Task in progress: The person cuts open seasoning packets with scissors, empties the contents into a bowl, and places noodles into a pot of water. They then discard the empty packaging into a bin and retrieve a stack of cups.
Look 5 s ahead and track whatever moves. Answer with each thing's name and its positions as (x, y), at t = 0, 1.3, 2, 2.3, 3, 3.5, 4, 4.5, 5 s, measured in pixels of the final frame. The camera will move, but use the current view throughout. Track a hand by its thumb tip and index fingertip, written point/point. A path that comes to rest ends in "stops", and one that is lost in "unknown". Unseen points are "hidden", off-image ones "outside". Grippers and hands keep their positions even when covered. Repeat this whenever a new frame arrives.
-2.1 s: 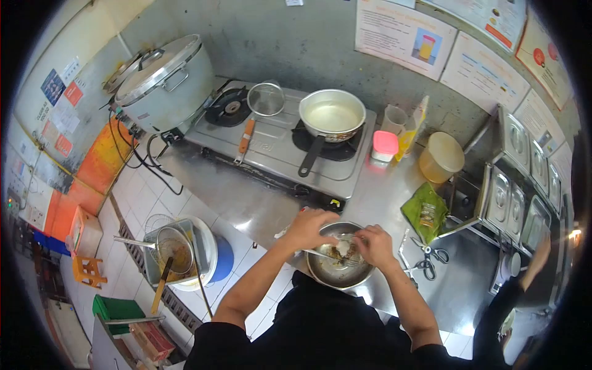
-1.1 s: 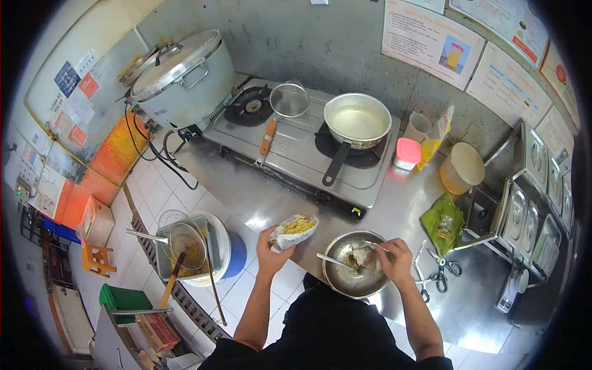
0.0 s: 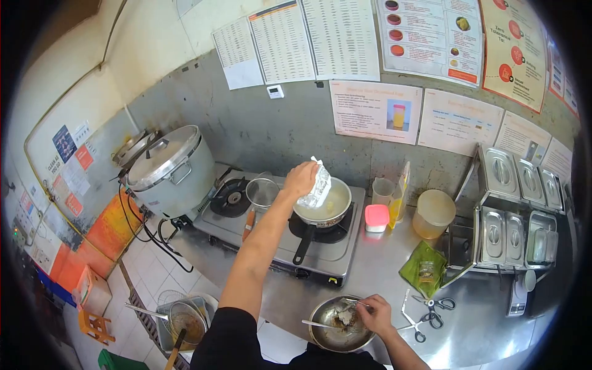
white instant noodle wrapper: (316, 186) (319, 181) (307, 172) (311, 172) (318, 176) (324, 171) (251, 227) (256, 318) (267, 321)
clear seasoning oil sachet: (352, 302) (351, 305) (353, 304) (353, 304) (353, 304) (354, 305) (345, 310) (345, 312) (349, 314)
left hand: (317, 166)/(314, 166) (311, 164)/(315, 161) (303, 146)/(308, 149) (314, 157)/(310, 149) (316, 169)/(317, 159) (320, 173)/(325, 164) (227, 232)/(208, 194) (244, 321)/(234, 298) (263, 321)/(258, 302)

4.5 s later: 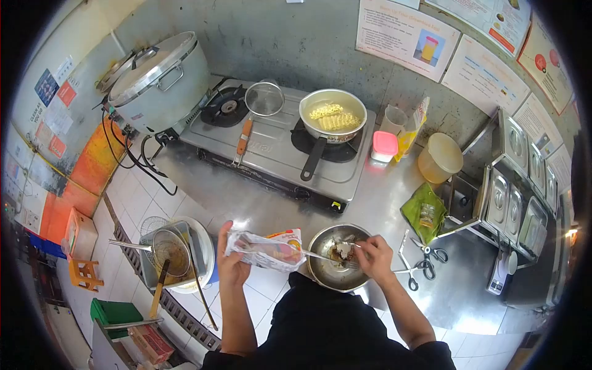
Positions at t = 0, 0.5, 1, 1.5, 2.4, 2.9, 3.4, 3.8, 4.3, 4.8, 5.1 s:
white instant noodle wrapper: (266, 250) (279, 253) (285, 255) (280, 257) (281, 258) (284, 260) (288, 257) (292, 256) (295, 254) (303, 249) (294, 245)
clear seasoning oil sachet: (351, 245) (353, 247) (352, 246) (354, 246) (351, 243) (353, 242) (353, 240) (341, 236) (318, 245) hidden hidden
left hand: (241, 252)/(228, 222) (260, 251)/(254, 226) (266, 251)/(259, 227) (262, 255)/(255, 233) (264, 255)/(258, 235) (267, 255)/(262, 236) (271, 250)/(267, 234) (276, 248)/(273, 235) (281, 245)/(279, 232) (298, 243)/(299, 229) (283, 238)/(292, 227)
right hand: (358, 249)/(360, 246) (365, 252)/(366, 248) (365, 248)/(364, 242) (361, 243)/(364, 242) (360, 236)/(362, 236) (362, 238)/(364, 237) (359, 235)/(360, 233) (337, 240)/(338, 235) (317, 244)/(322, 236) (308, 251)/(311, 242) (304, 249)/(302, 242)

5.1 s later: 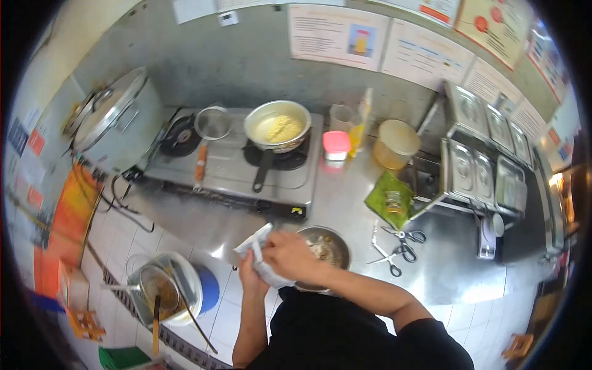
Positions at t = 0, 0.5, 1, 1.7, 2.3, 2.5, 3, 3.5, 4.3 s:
white instant noodle wrapper: (261, 255) (236, 255) (268, 250) (292, 242) (292, 245) (296, 249) (297, 248) (298, 250) (263, 249)
small yellowish seasoning sachet: (393, 202) (393, 199) (386, 195) (307, 244) (306, 259) hidden hidden hidden hidden
thin white cut-off packet strip: (375, 231) (375, 231) (375, 231) (375, 231) (375, 231) (374, 231) (373, 229) (341, 225) hidden
left hand: (248, 250)/(256, 239) (213, 251)/(225, 239) (242, 242)/(255, 231) (272, 228)/(276, 223) (274, 232)/(290, 225) (268, 233)/(288, 228) (270, 233)/(285, 229) (275, 235)/(282, 230) (234, 242)/(252, 230)
right hand: (268, 257)/(266, 251) (392, 204)/(395, 195) (391, 200)/(391, 199) (313, 243)/(315, 235) (305, 249)/(303, 236) (357, 222)/(361, 212) (371, 234)/(373, 228) (349, 228)/(345, 231) (285, 251)/(272, 237)

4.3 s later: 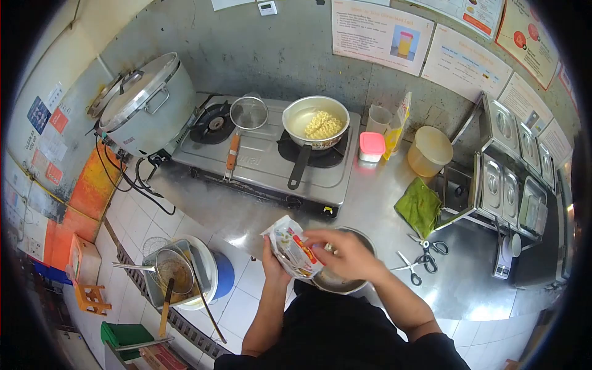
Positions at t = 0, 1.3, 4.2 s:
white instant noodle wrapper: (292, 247) (169, 361) hidden
left hand: (264, 237)/(283, 227) outside/(162, 368) (117, 287)/(122, 284)
right hand: (318, 253)/(307, 237) (176, 361)/(163, 349) (110, 316)/(112, 313)

